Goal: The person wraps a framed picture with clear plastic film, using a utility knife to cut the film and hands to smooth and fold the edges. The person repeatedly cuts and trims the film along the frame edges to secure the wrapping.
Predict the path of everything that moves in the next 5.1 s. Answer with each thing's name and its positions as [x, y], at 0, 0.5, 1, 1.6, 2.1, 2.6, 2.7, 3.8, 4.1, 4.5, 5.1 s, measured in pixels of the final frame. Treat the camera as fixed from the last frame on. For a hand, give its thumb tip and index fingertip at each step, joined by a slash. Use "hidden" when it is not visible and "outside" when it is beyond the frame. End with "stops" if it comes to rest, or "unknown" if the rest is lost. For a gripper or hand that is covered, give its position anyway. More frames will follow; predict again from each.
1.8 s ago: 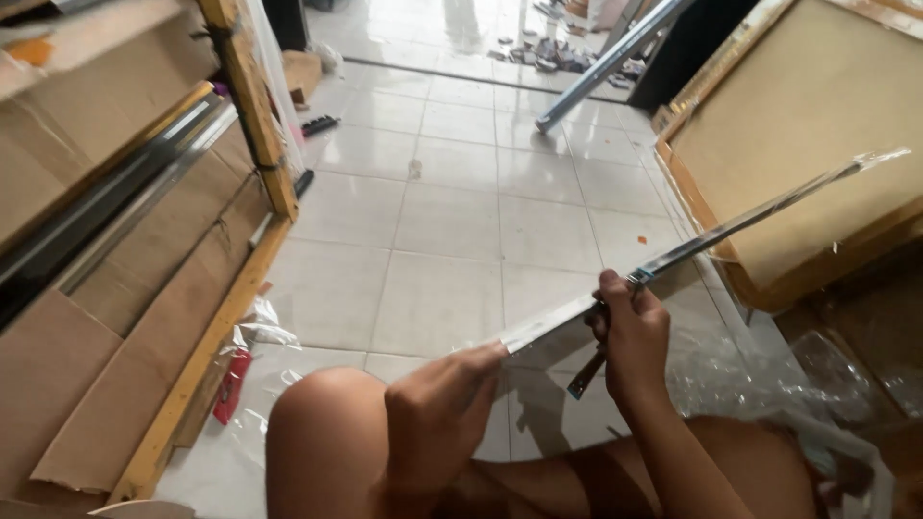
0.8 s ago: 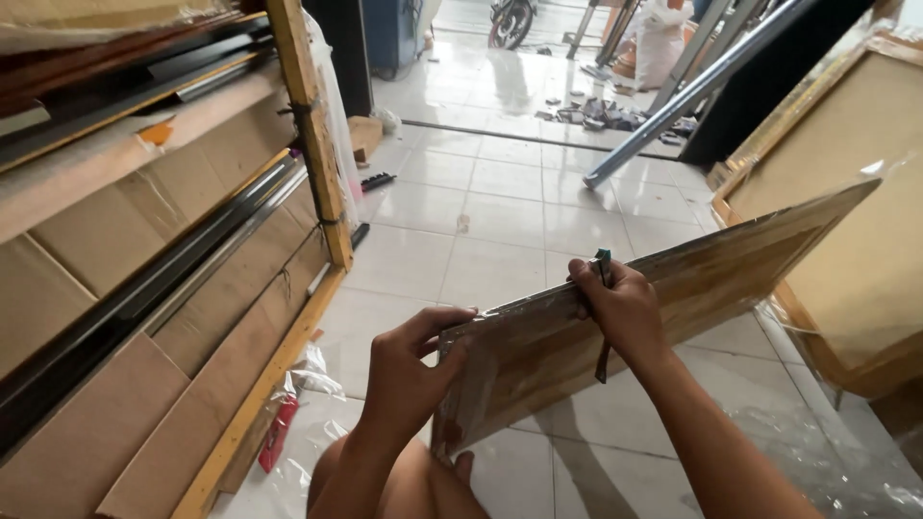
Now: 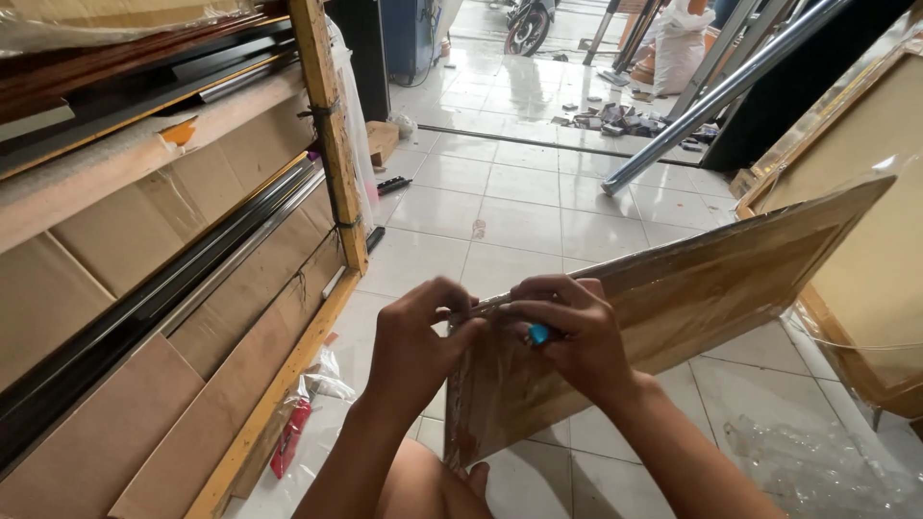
metal stapler with blue tips: [548, 334] [542, 321] [555, 377] [545, 334] [543, 346] [565, 344] [558, 365] [547, 309] [546, 309] [552, 311] [559, 298]
left hand: [485, 321]/[470, 310] [488, 305]/[492, 304] [491, 314]/[489, 317] [491, 311]/[492, 307] [506, 267]/[495, 288] [514, 301]/[505, 311] [510, 305]/[499, 311] [490, 300]/[501, 283] [493, 307]/[505, 288] [503, 318]/[506, 294] [480, 333]/[474, 268]
right hand: [513, 321]/[504, 308] [519, 302]/[501, 294] [524, 348]/[523, 343] [527, 304]/[508, 304] [531, 311]/[508, 312] [528, 328]/[543, 316] [549, 324]/[565, 319] [527, 308]/[528, 293] [521, 312]/[525, 298] [521, 312]/[529, 298] [520, 304]/[534, 308]

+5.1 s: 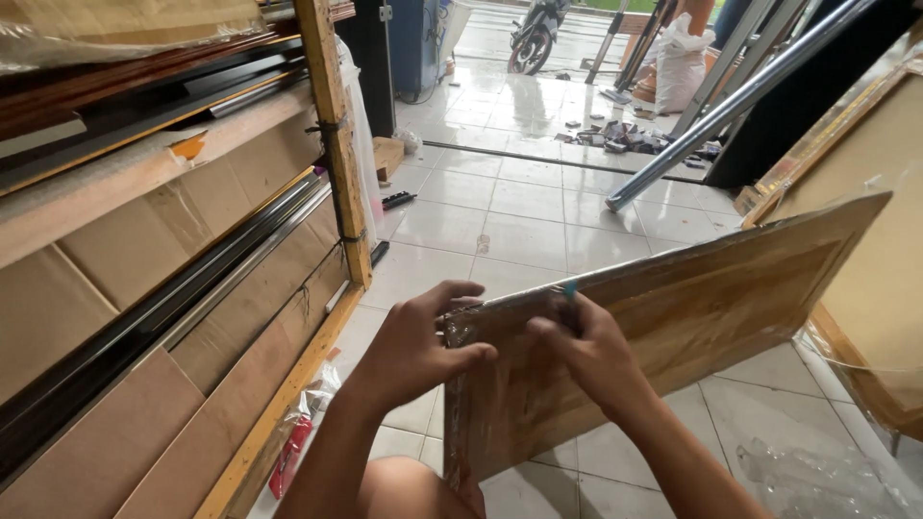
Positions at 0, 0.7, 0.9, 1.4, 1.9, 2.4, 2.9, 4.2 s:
metal stapler with blue tips: [570, 314] [518, 314] [520, 312] [519, 312] [533, 341] [528, 362] [513, 336] [498, 338]
left hand: [489, 350]/[482, 282] [464, 332]/[456, 312] [462, 317]/[461, 311] [444, 329]/[459, 328] [475, 317]/[459, 335] [460, 314]/[449, 316] [453, 323]/[446, 311] [467, 332]/[453, 315]
right hand: [529, 321]/[543, 324] [505, 325]/[485, 291] [501, 326]/[489, 291] [504, 324]/[485, 289] [533, 303]/[529, 289] [523, 278]/[519, 314] [511, 318]/[501, 313] [486, 337]/[499, 327]

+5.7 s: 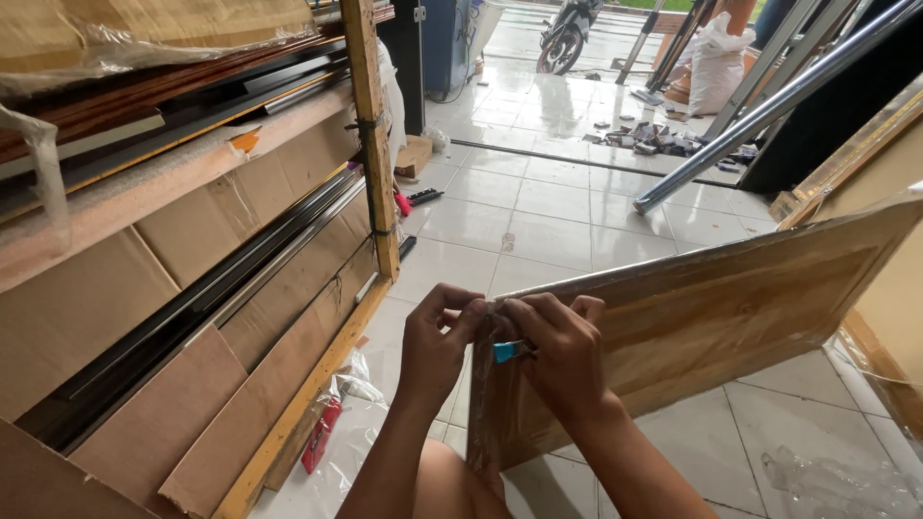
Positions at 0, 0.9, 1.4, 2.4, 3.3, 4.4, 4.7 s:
metal stapler with blue tips: [525, 349] [514, 336] [547, 323] [522, 368] [524, 319] [537, 358] [521, 359]
right hand: [501, 312]/[498, 303] [503, 311]/[492, 302] [492, 311]/[501, 324] [520, 300]/[500, 318] [509, 320]/[523, 319] [546, 272]/[529, 314] [526, 285]/[506, 304]

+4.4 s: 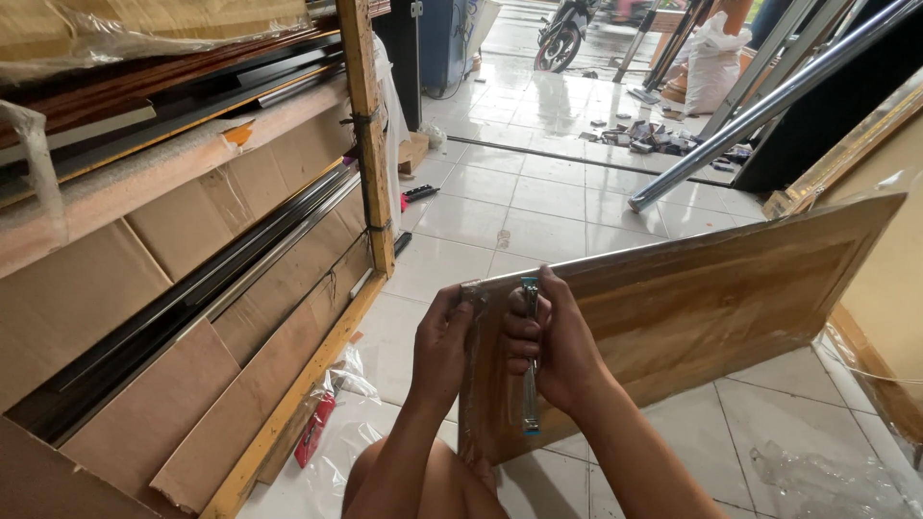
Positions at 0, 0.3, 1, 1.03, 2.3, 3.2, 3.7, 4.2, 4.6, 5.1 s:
plastic-wrapped framed flower picture: [675, 317] [676, 320] [674, 320] [674, 320] [667, 328] [637, 336] [627, 346] [600, 348] [596, 348] [579, 354]
metal stapler with blue tips: [531, 353] [508, 355] [487, 328] [487, 328] [812, 343] [806, 383] [745, 415] [805, 445] [875, 465] [748, 469]
left hand: [466, 304]/[481, 288] [466, 306]/[482, 293] [496, 315]/[483, 321] [496, 315]/[484, 321] [504, 342]/[498, 327] [470, 357]/[504, 356] [481, 350]/[496, 362] [500, 336]/[495, 373] [598, 361]/[572, 373] [588, 387]/[588, 395]
right hand: [540, 267]/[524, 309] [521, 281]/[501, 299] [501, 325]/[516, 321] [501, 329]/[516, 317] [819, 294]/[784, 304] [746, 389]/[754, 410] [747, 422]/[737, 432] [754, 427]/[740, 432] [728, 440]/[733, 452] [678, 497]/[697, 487]

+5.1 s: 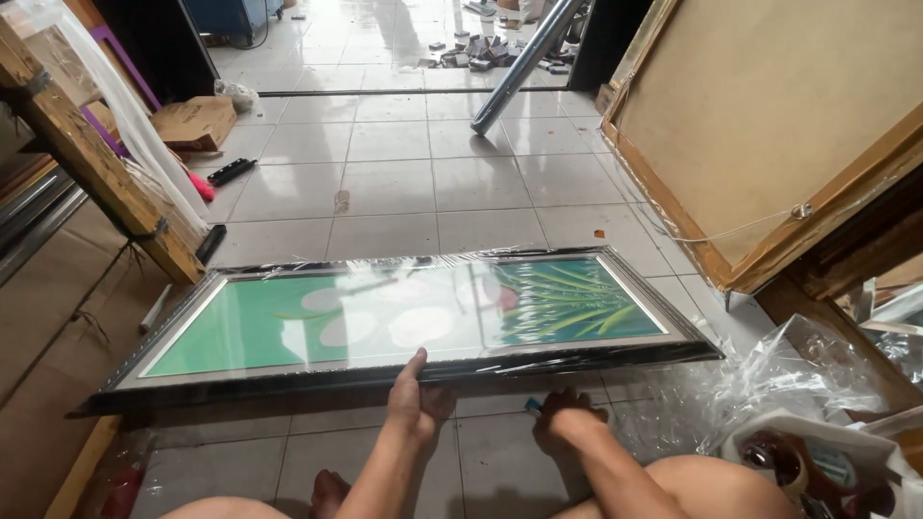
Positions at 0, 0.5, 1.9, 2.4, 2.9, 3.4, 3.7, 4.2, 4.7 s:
plastic-wrapped framed flower picture: [411, 317] [417, 301] [436, 272] [433, 271] [435, 268] [434, 273] [431, 273] [448, 273] [452, 268]
metal stapler with blue tips: [551, 407] [565, 394] stops
left hand: [426, 350]/[431, 357] [421, 326]/[430, 346] [504, 203]/[505, 157] [505, 186]/[506, 179] [509, 194]/[513, 185] [520, 196]/[516, 183] [512, 201]/[513, 178] [512, 189]/[519, 187] [514, 189]/[521, 197]
right hand: [540, 422]/[559, 402] [551, 329]/[521, 338] [567, 183]/[561, 173] [550, 198]/[544, 178] [555, 190]/[544, 183] [545, 200]/[550, 189] [544, 200]/[543, 178] [548, 192]/[539, 182] [550, 184]/[542, 190]

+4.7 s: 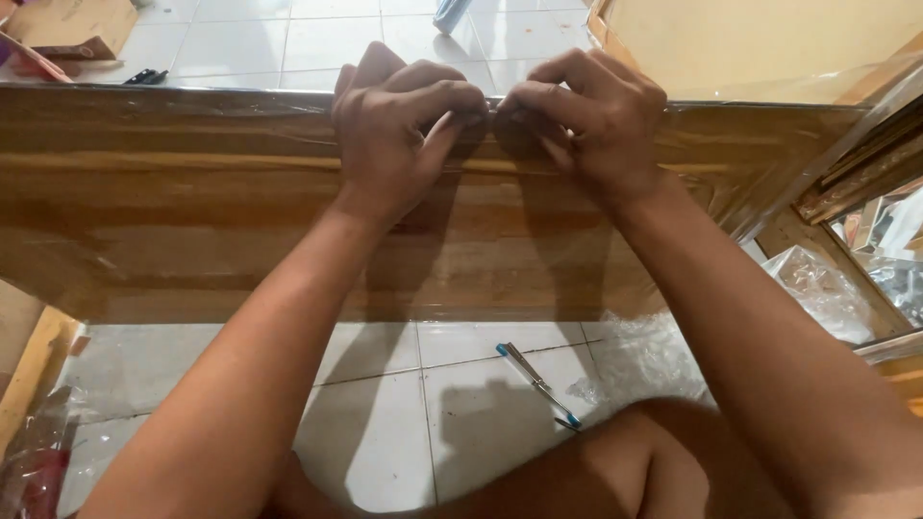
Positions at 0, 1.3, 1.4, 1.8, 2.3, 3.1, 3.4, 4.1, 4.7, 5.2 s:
plastic-wrapped framed flower picture: [389, 216] [365, 226] [369, 229] [351, 231] [330, 248] [354, 244] [356, 235] [328, 251] stops
metal stapler with blue tips: [538, 383] [529, 379] [526, 389] [545, 339] [576, 155] [552, 169] [553, 141] [566, 136] [518, 243] [495, 156]
left hand: [471, 99]/[481, 111] [503, 98]/[429, 135] [495, 106]/[453, 126] [502, 109]/[464, 125] [494, 124]/[468, 127] [504, 144]/[463, 152] [504, 138]/[455, 138] [502, 119]/[458, 127] [437, 112]/[428, 136] [426, 129]/[430, 134]
right hand: [523, 91]/[511, 100] [508, 369]/[514, 354] [494, 356]/[488, 361] [548, 237]/[548, 273] [555, 149]/[562, 144] [530, 158]/[564, 109] [531, 143]/[548, 103] [522, 147]/[549, 71] [536, 135]/[525, 169] [480, 162]/[500, 146]

